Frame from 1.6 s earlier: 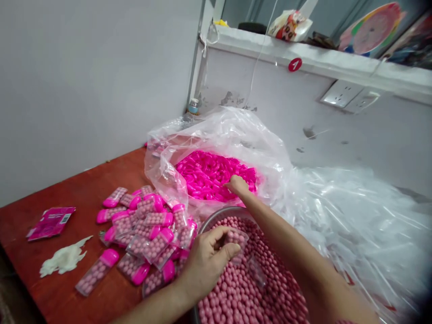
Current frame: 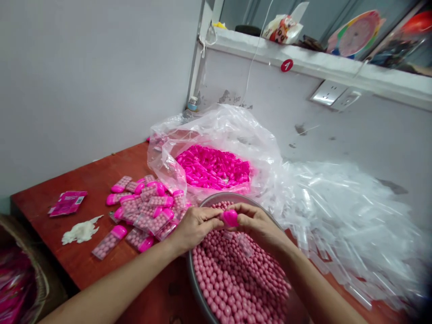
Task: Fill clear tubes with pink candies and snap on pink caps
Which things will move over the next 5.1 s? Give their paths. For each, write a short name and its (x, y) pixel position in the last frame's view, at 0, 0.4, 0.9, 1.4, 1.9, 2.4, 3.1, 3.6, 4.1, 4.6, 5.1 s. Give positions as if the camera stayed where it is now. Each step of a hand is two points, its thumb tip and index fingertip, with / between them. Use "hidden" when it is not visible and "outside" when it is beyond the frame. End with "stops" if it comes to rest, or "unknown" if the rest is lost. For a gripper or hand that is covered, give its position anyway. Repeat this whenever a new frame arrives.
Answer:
clear candy tube: (217, 219) (214, 219) (159, 189) (147, 191) stops
pink cap: (230, 218) (225, 220) (171, 187) hidden hidden hidden hidden hidden hidden hidden hidden
clear candy tube: hidden hidden (240, 229) (238, 223) (241, 228) (236, 219) (228, 205) (223, 204) (229, 219) (228, 223) (227, 219)
pink cap: hidden hidden hidden hidden hidden hidden (234, 172) (233, 197) (251, 199) (237, 222) (244, 218)
left hand: (226, 222)/(234, 214) (222, 223)/(230, 218) (172, 189)/(170, 178) (236, 227)/(240, 224) (239, 230)/(243, 225) (236, 221)/(239, 217) (232, 209)/(234, 212) (223, 200)/(223, 199) (231, 214)/(234, 208) (233, 224)/(243, 222) (232, 216)/(236, 207)
right hand: (236, 217)/(231, 212) (225, 217)/(226, 217) (238, 227)/(236, 222) (242, 226)/(244, 226) (244, 235)/(242, 228) (251, 228)/(251, 228) (232, 169)/(235, 167) (237, 199)/(230, 192) (251, 210)/(244, 195) (252, 230)/(233, 215) (260, 225)/(249, 213)

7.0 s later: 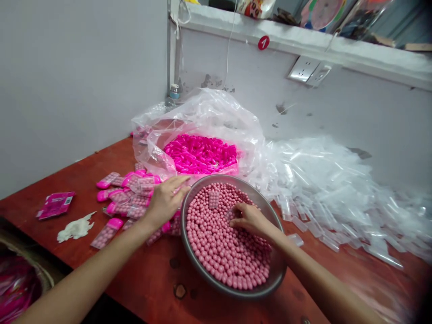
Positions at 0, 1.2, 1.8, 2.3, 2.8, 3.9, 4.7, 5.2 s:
clear candy tube: (235, 217) (225, 205) (221, 202) (220, 203) (213, 190) (211, 200) (222, 201) (221, 199)
pink cap: hidden hidden hidden hidden (223, 155) (217, 188) (234, 197) (231, 193)
left hand: (189, 187)/(191, 177) (225, 211)/(231, 206) (222, 203)/(228, 200) (218, 210)/(228, 207) (214, 192)/(220, 190) (215, 201)/(221, 203) (222, 201)/(226, 196) (219, 201)/(226, 194)
right hand: (232, 222)/(233, 216) (230, 213)/(224, 204) (233, 194)/(233, 198) (211, 140)/(214, 140) (221, 152)/(218, 155) (225, 200)/(218, 195) (234, 203)/(228, 197) (235, 199)/(229, 196)

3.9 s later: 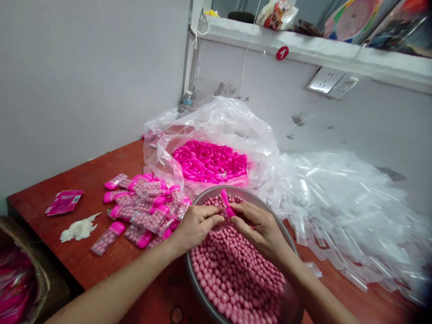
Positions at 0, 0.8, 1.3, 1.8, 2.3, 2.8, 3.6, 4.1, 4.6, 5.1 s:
clear candy tube: (219, 216) (228, 219) (228, 216) (227, 215) (221, 221) (225, 225) (223, 216) (158, 185) (155, 189) (155, 189)
pink cap: (227, 203) (245, 216) (243, 211) (254, 205) (234, 216) (238, 222) (228, 205) (171, 184) hidden hidden
clear candy tube: hidden hidden hidden hidden hidden hidden hidden (224, 217) (230, 210) (235, 222)
left hand: (224, 218)/(230, 220) (232, 218)/(235, 212) (228, 218)/(236, 210) (229, 216)/(233, 208) (226, 222)/(235, 222) (232, 228)/(238, 230) (226, 213)/(231, 217) (165, 183)/(166, 176) (229, 215)/(235, 209) (235, 222)/(241, 228)
right hand: (235, 219)/(227, 211) (246, 222)/(239, 214) (247, 219)/(240, 214) (255, 215)/(248, 206) (239, 228)/(232, 222) (239, 229)/(231, 197) (222, 221)/(229, 197) (231, 215)/(233, 215) (234, 215)/(235, 209) (239, 231)/(243, 234)

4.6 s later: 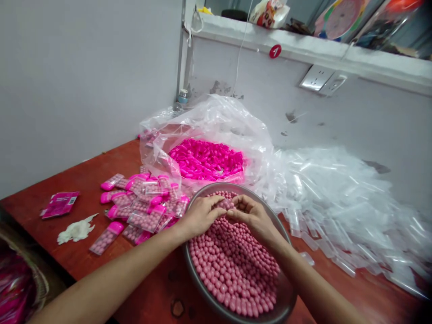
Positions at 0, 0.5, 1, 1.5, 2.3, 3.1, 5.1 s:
clear candy tube: (226, 205) (229, 217) (223, 201) (223, 200) (212, 195) (219, 207) (152, 188)
pink cap: hidden hidden hidden (203, 161) hidden (230, 204) (167, 190)
left hand: (225, 210)/(231, 203) (231, 216)/(236, 222) (220, 197)/(222, 194) (215, 195)/(220, 192) (216, 191)/(216, 190) (223, 208)/(228, 200) unknown
right hand: (230, 210)/(231, 204) (235, 225)/(239, 227) (213, 167)/(212, 170) (197, 160)/(200, 161) (226, 201)/(220, 191) (237, 209)/(229, 196) (310, 261)/(298, 253)

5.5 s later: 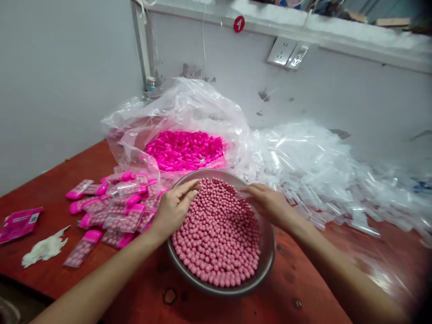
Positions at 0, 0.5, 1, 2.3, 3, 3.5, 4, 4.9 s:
clear candy tube: (243, 192) (201, 199) (205, 201) (203, 202) (198, 196) (196, 192) (194, 188) (192, 198)
pink cap: hidden hidden hidden hidden hidden hidden (200, 143) (195, 191)
left hand: (196, 191)/(199, 179) (194, 196)/(195, 180) (202, 202)/(209, 196) (204, 207)/(213, 201) (199, 196)/(208, 193) unknown
right hand: (250, 196)/(243, 194) (203, 205)/(203, 201) (211, 206)/(206, 193) (215, 202)/(205, 201) (210, 150)/(210, 153) (195, 136)/(198, 135) (198, 146)/(200, 148) (206, 194)/(200, 193)

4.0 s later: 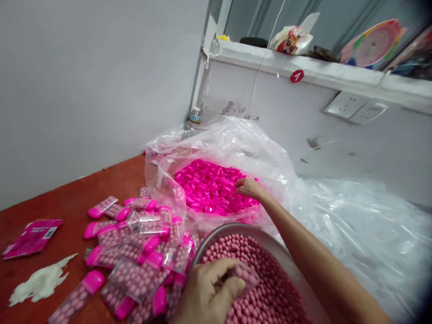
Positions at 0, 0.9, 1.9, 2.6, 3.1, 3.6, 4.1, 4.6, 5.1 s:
clear candy tube: (244, 275) (239, 292) (245, 306) (240, 286) (212, 246) (183, 234) (153, 222) stops
pink cap: (238, 185) (247, 281) (261, 307) (245, 264) (219, 227) (193, 222) (165, 217) stops
clear candy tube: hidden hidden hidden hidden hidden (339, 288) outside (272, 303) outside
left hand: (246, 280)/(256, 276) (253, 298)/(262, 294) (257, 315)/outside (240, 277)/(246, 267) (218, 244)/(212, 229) unknown
right hand: (233, 187)/(236, 189) (264, 295)/(249, 282) (268, 322)/(248, 279) (237, 294)/(248, 252) (299, 296)/(305, 258) (332, 287)/(340, 291) outside (303, 318)/(291, 282) outside

